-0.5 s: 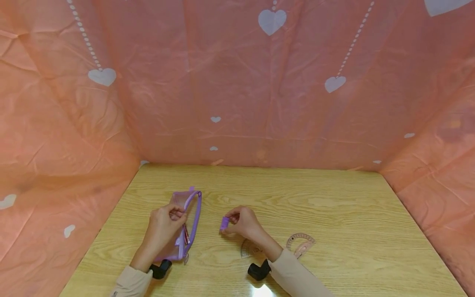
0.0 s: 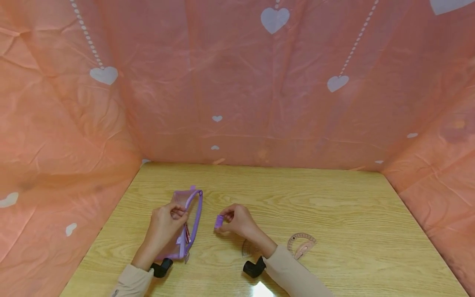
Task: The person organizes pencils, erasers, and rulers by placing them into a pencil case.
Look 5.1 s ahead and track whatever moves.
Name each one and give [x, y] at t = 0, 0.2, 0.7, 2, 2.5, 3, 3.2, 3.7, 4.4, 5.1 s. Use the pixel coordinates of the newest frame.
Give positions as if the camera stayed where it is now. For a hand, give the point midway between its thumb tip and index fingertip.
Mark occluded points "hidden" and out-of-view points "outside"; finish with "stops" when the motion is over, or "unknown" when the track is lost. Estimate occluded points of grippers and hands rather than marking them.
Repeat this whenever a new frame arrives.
purple eraser: [219, 223] [216, 223] [212, 222] [199, 218] [195, 217] stops
right hand: [216, 225] [213, 224] [209, 224] [196, 220] [192, 219] [190, 220] [189, 220] [187, 220] [192, 221] [196, 224]

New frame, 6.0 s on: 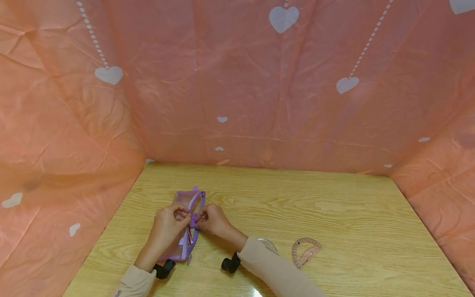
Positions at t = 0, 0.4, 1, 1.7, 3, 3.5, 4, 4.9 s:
clear protractor: [267, 245] [267, 245] [267, 245] [267, 245] [267, 245] [272, 257] [274, 257] [276, 257]
right hand: [194, 224] [195, 222] [206, 221] [228, 223] [259, 244] [260, 247] [261, 247] [264, 239]

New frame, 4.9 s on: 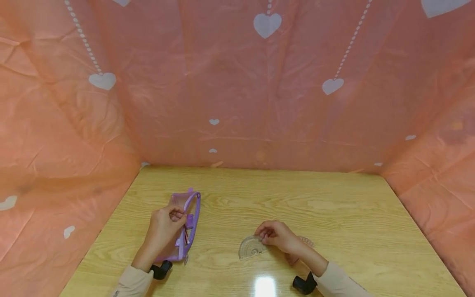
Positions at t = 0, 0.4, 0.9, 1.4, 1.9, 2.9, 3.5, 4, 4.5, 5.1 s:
clear protractor: [252, 247] [253, 246] [251, 243] [249, 237] [246, 234] [235, 223] [228, 217] [224, 216] [219, 215] [214, 212]
right hand: [256, 238] [256, 237] [255, 235] [253, 230] [252, 226] [242, 217] [235, 213] [231, 211] [227, 209] [221, 207]

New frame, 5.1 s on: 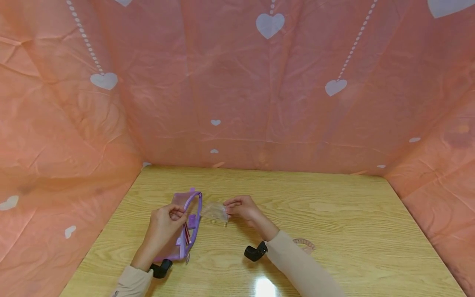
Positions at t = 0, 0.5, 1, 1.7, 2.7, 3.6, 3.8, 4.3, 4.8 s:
clear protractor: [215, 214] [210, 211] [205, 211] [199, 210] [193, 208] [190, 210] hidden hidden hidden
right hand: [222, 208] [217, 206] [212, 206] [206, 205] [197, 207] [193, 209] [196, 207] [204, 206] [213, 206]

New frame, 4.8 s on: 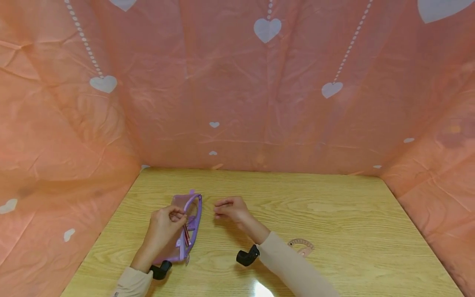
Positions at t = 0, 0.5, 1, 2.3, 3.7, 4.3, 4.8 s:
right hand: [212, 207] [220, 207] [228, 209] [254, 213] [297, 233] [299, 247] [299, 248]

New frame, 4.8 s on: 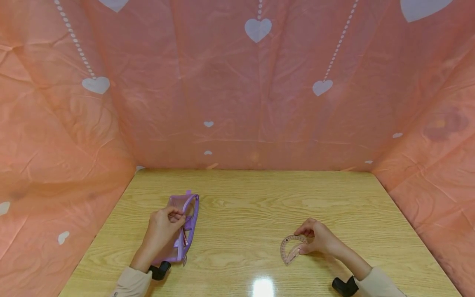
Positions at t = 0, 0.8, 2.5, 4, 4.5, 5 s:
pink protractor: [294, 247] [295, 247] [288, 242] [268, 232] [263, 230] [257, 228]
right hand: [294, 244] [297, 240] [297, 234] [278, 226] [274, 224] [267, 221]

